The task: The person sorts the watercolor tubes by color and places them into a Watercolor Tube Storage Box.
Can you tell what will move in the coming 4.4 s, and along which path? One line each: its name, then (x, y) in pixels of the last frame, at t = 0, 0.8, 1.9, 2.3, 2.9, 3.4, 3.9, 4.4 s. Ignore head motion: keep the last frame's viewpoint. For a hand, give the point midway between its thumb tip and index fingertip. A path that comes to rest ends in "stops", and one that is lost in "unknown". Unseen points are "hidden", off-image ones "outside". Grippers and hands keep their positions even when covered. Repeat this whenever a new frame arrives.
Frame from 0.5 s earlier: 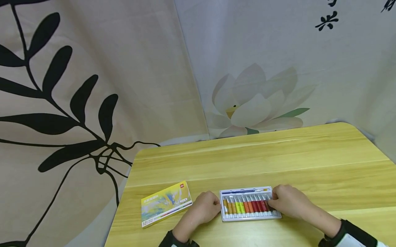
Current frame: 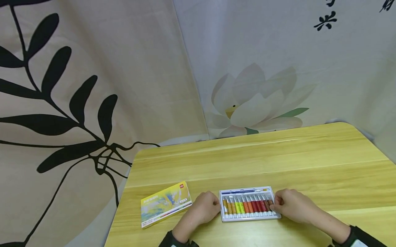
white tray of watercolor tubes: (249, 204) (249, 204) (250, 204) (256, 202) (264, 195) (272, 188) (273, 184) (267, 181)
yellow watercolor box sleeve: (166, 204) (166, 204) (166, 204) (166, 204) (166, 204) (167, 203) (180, 196) (197, 190)
left hand: (216, 210) (216, 210) (215, 208) (205, 199) (160, 194) (147, 210) (158, 203) (174, 195)
right hand: (271, 208) (271, 206) (276, 203) (280, 202) (289, 197) (298, 192) (297, 187) (289, 182)

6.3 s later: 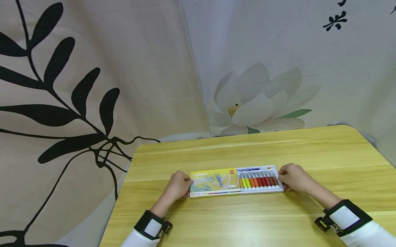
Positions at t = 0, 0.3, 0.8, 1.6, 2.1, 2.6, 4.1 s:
yellow watercolor box sleeve: (215, 183) (218, 182) (221, 182) (225, 182) (228, 182) (232, 183) hidden
left hand: (191, 183) (194, 183) (197, 183) (201, 183) (203, 183) (207, 184) unknown
right hand: (275, 179) (274, 179) (273, 179) (270, 179) (266, 180) (262, 181) unknown

